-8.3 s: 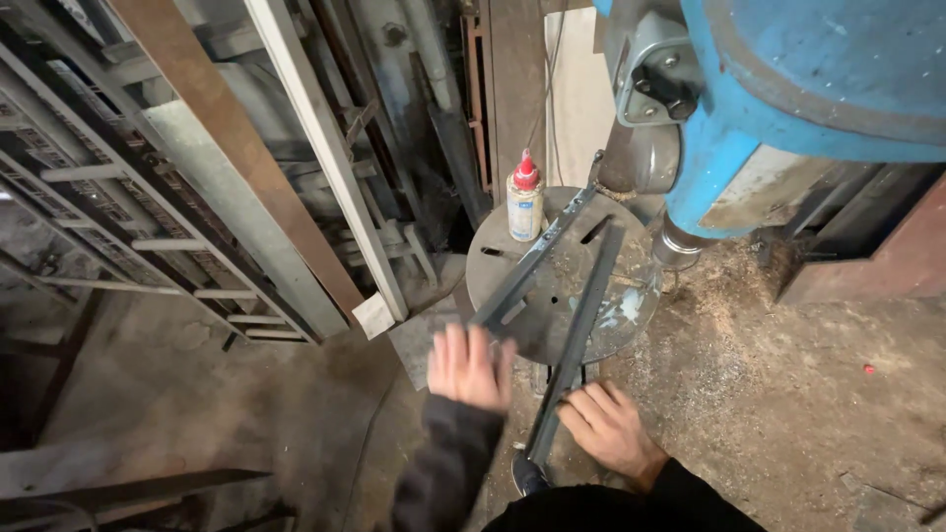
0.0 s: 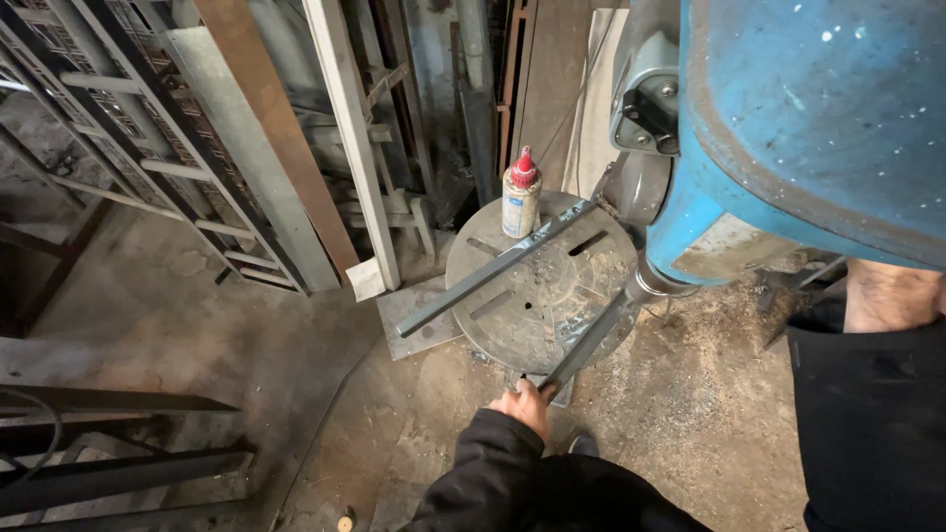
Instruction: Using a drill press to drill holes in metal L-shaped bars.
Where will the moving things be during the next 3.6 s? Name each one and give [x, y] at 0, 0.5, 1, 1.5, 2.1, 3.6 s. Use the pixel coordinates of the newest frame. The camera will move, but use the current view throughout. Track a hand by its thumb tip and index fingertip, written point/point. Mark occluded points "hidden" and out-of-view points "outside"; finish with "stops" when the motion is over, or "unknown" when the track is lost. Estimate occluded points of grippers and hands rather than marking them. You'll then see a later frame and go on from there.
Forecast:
metal L-shaped bar with pale paint marks: [498, 266] [498, 266] [498, 266] [498, 266] [498, 266] [334, 420]
dark gray metal L-shaped bar: [588, 341] [589, 340] [585, 355] [454, 414] [557, 397] [331, 424]
left hand: [550, 385]/[525, 401] [552, 385]/[526, 400] [536, 402]/[511, 412] [422, 508]/[423, 494] [452, 335]/[420, 326] [367, 507]/[335, 518]

